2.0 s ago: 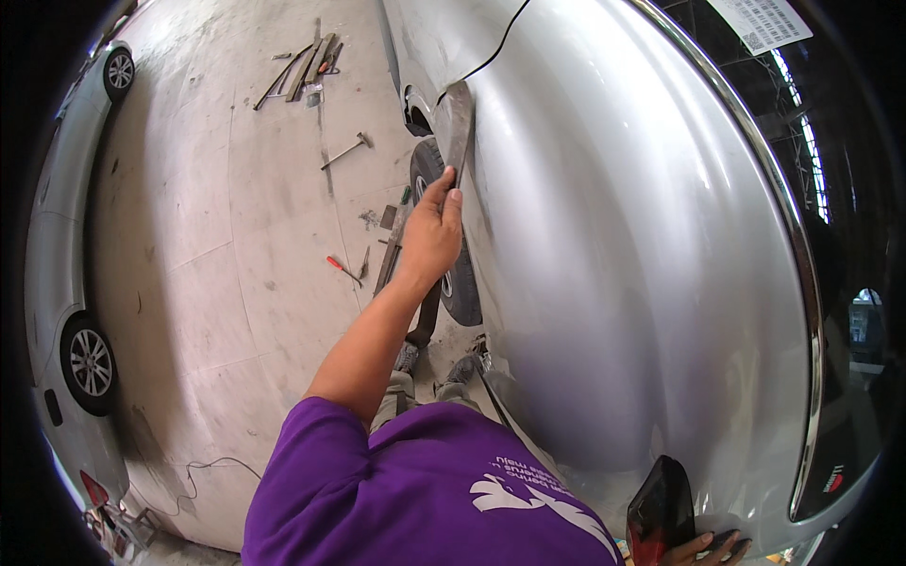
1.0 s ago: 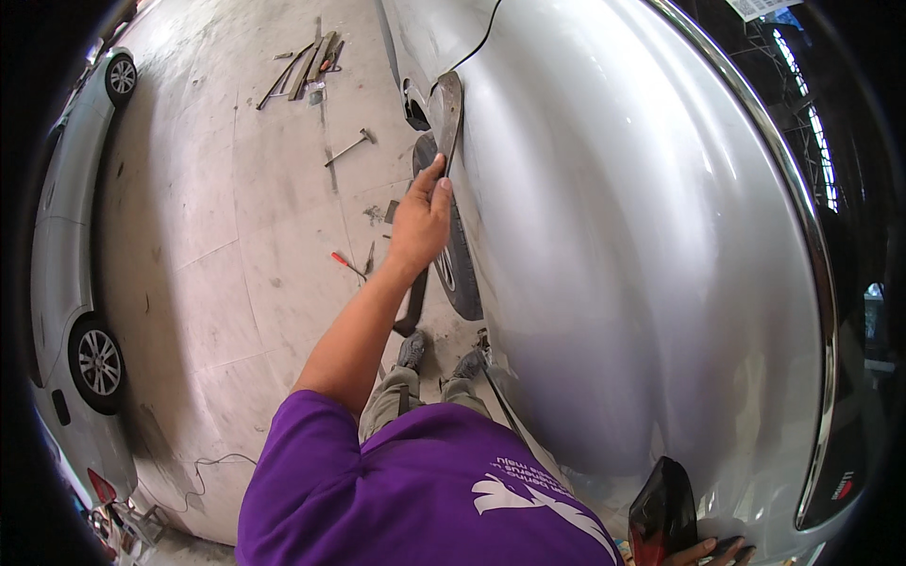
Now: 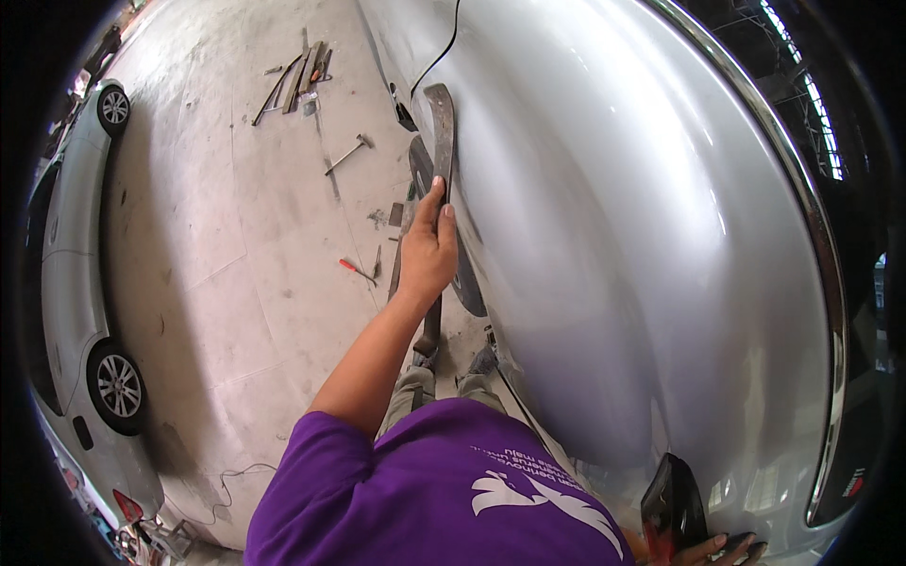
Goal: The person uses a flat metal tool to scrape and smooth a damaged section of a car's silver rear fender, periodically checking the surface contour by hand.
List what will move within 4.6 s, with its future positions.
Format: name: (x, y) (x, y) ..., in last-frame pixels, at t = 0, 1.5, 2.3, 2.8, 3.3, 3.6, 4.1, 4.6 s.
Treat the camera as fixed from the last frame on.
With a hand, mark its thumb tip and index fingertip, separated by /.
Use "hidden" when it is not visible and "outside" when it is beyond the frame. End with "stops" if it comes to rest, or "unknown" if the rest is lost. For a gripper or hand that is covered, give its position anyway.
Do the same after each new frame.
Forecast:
flat curved metal body tool: (439, 215) (422, 230) (432, 235) (428, 229) (418, 234) (424, 231) (436, 231) (452, 286)
left hand: (448, 206)/(434, 182) (437, 215)/(425, 190) (449, 219)/(438, 194) (442, 212)/(430, 190) (431, 212)/(421, 192) (442, 211)/(431, 187) (449, 220)/(435, 194) (464, 269)/(453, 240)

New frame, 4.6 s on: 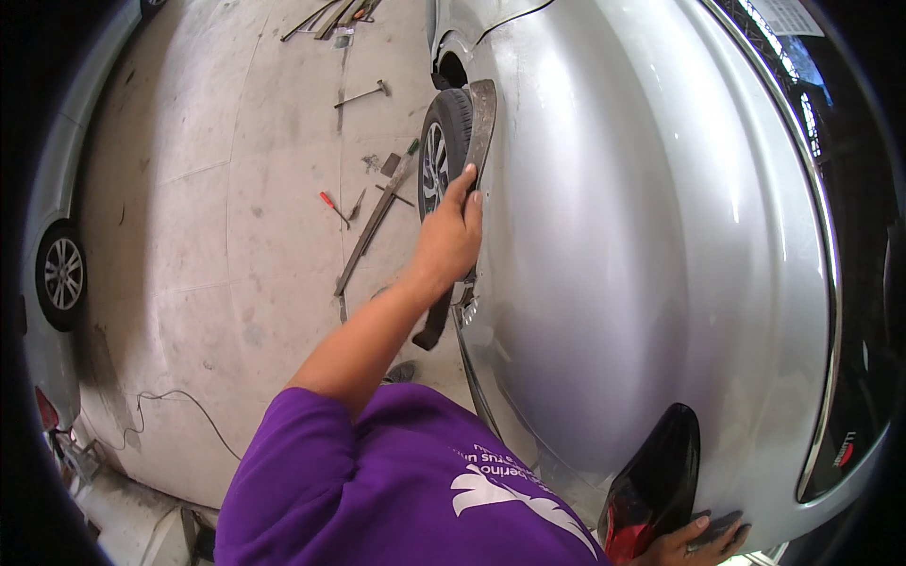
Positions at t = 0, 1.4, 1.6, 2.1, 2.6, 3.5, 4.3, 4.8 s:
flat curved metal body tool: (462, 212) (383, 314) (359, 326) (268, 268) (313, 225) (327, 151) (449, 83) (455, 85)
left hand: (480, 198)/(475, 170) (386, 295)/(388, 303) (369, 310)/(374, 318) (168, 249)/(181, 247) (145, 158)/(153, 161) outside outside outside
right hand: (709, 513)/(745, 521) (476, 481)/(513, 446) (386, 412)/(403, 364) (259, 305)/(279, 288) (302, 242)/(322, 252) (319, 136)/(331, 156) (461, 78)/(472, 97) (463, 78)/(473, 98)

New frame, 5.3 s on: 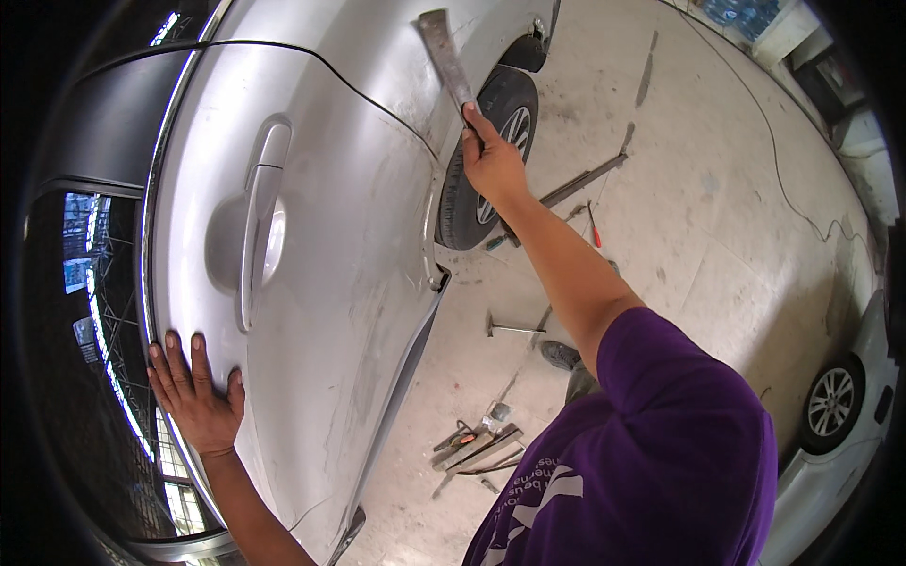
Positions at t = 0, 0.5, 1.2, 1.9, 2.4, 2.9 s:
flat curved metal body tool: (477, 134) (484, 134) (511, 106) (482, 119) (700, 320) (742, 299)
silver rear car door: (278, 286) (278, 286) (278, 286) (278, 286) (265, 324) (315, 350)
right hand: (473, 130)/(473, 106) (474, 131)/(476, 107) (502, 96)/(506, 77) (475, 125)/(474, 104) (697, 319)/(696, 320) (736, 307)/(738, 301)

